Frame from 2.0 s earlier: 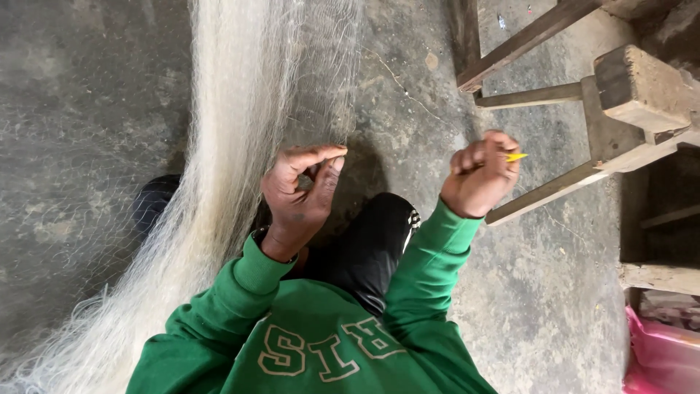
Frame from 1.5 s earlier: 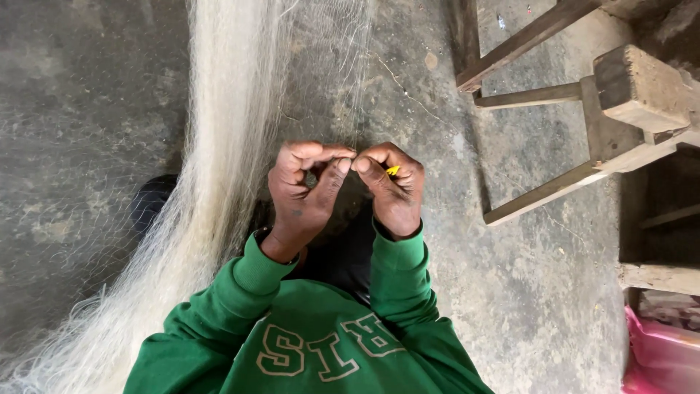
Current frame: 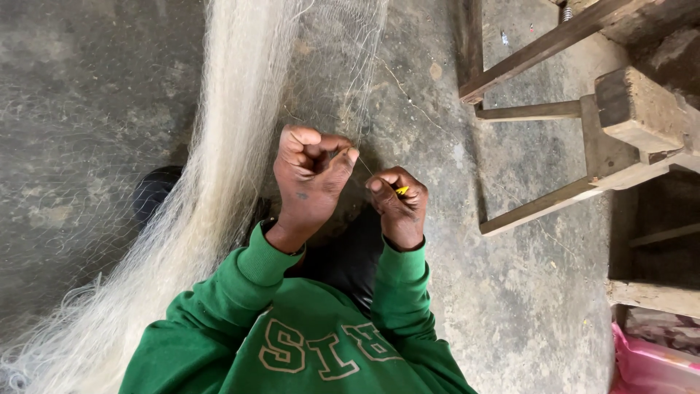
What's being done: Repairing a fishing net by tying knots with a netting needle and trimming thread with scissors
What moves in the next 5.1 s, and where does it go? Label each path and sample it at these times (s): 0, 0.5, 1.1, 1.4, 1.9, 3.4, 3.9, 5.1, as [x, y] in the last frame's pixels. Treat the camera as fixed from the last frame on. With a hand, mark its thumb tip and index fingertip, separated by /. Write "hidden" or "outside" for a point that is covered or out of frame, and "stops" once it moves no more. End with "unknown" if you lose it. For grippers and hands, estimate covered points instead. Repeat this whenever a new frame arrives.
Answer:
yellow netting needle: [401, 190] [406, 194] [409, 197] [411, 197] [412, 196] [351, 150] [348, 145] [379, 195]
left hand: [351, 151]/[319, 142] [350, 153]/[318, 144] [349, 153]/[318, 146] [351, 151]/[321, 145] [349, 151]/[320, 146] [341, 154]/[314, 177] [347, 154]/[322, 170] [347, 154]/[314, 148]
right hand: [372, 179]/[370, 186] [378, 183]/[375, 188] [383, 185]/[380, 190] [385, 186]/[382, 191] [386, 185]/[384, 191] [354, 149]/[356, 152] [348, 145]/[354, 127] [381, 210]/[371, 196]

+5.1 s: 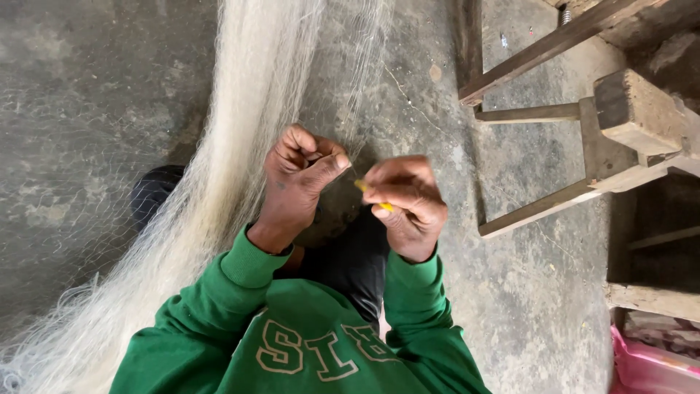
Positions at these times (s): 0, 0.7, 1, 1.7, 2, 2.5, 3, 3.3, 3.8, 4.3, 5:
yellow netting needle: [376, 198] [402, 249] [372, 179] [369, 156] [377, 161] [377, 199] [412, 176] [376, 237] [344, 212] [328, 191] [570, 295]
white fishing net: [232, 170] [224, 168] [224, 167] [224, 168] [218, 173] [219, 175] [218, 174] [218, 174] [221, 174] [213, 178] [223, 179]
small blue-handled scissors: hidden [314, 198] [316, 183] [314, 194] [313, 199] [315, 201] [312, 205] [313, 203] hidden hidden hidden
left hand: [345, 157]/[312, 151] [332, 153]/[300, 145] [346, 165]/[318, 180] [345, 161]/[314, 172] [329, 152]/[293, 150] [336, 156]/[301, 153] [334, 157]/[301, 150] [334, 164]/[306, 155] [324, 195]/[305, 167] [314, 185]/[322, 174] [341, 172]/[330, 173]
right hand: [378, 214]/[368, 199] [401, 250]/[381, 250] [374, 183]/[367, 170] [375, 161]/[368, 151] [382, 163]/[376, 155] [368, 197]/[359, 182] [403, 188]/[401, 177] [352, 250]/[343, 228] [354, 216]/[331, 204] [326, 186]/[333, 188] [625, 322]/[595, 317]

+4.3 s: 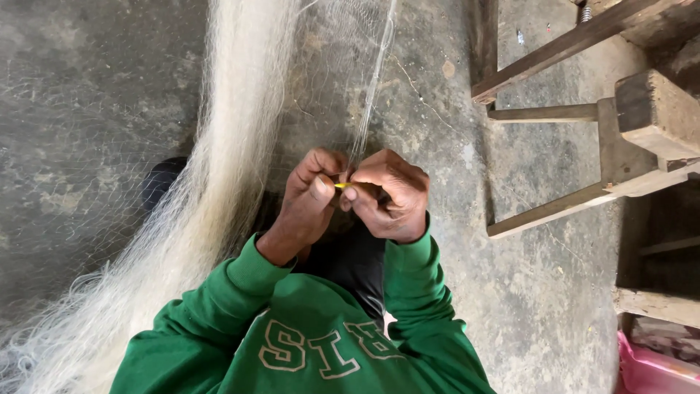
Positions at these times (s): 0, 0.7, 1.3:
yellow netting needle: [342, 186] [591, 303] [384, 196]
left hand: [327, 180]/[335, 169] [355, 167]/[344, 168] [340, 168]/[345, 150]
right hand: [341, 182]/[348, 183] [651, 334]/[618, 327] [396, 188]/[389, 184]

